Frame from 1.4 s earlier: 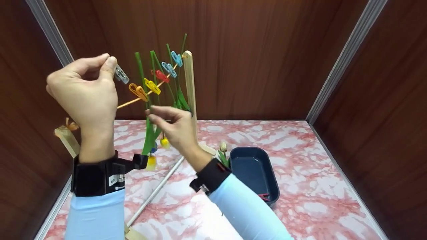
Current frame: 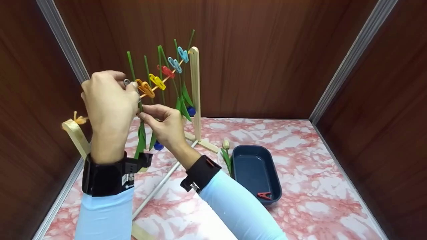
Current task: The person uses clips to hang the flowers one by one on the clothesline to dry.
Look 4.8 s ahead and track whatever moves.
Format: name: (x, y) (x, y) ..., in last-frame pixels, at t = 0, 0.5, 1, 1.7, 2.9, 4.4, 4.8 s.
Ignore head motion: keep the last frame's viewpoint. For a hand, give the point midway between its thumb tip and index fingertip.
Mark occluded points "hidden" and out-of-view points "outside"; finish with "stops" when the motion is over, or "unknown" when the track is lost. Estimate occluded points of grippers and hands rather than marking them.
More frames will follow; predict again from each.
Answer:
grey clothes clip: (129, 84) (137, 96) (140, 100) (136, 97) stops
red clothes clip: (264, 195) (264, 195) (264, 195) hidden hidden (221, 139) (220, 145)
left hand: (133, 77) (132, 82) (132, 83) (175, 97) (216, 157) (226, 137) (221, 136)
right hand: (144, 109) (143, 110) (147, 110) (216, 123) (268, 185) (228, 145) (224, 145)

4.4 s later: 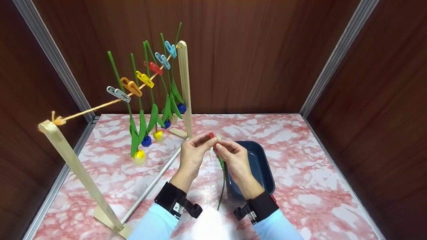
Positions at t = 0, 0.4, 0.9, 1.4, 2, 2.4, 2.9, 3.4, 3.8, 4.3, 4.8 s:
red clothes clip: (211, 136) (211, 142) (203, 145) (204, 146) (192, 120) (130, 77) (87, 73) (79, 73) (80, 80) (88, 96) (92, 100)
white tulip with green stem: (223, 169) (223, 169) (223, 169) (215, 161) (202, 150) (190, 134) (148, 136) (108, 140) (104, 138) (106, 137) (102, 137)
left hand: (217, 134) (212, 133) (204, 134) (205, 133) (193, 107) (136, 58) (88, 48) (91, 69) (96, 73) (88, 73) (90, 78)

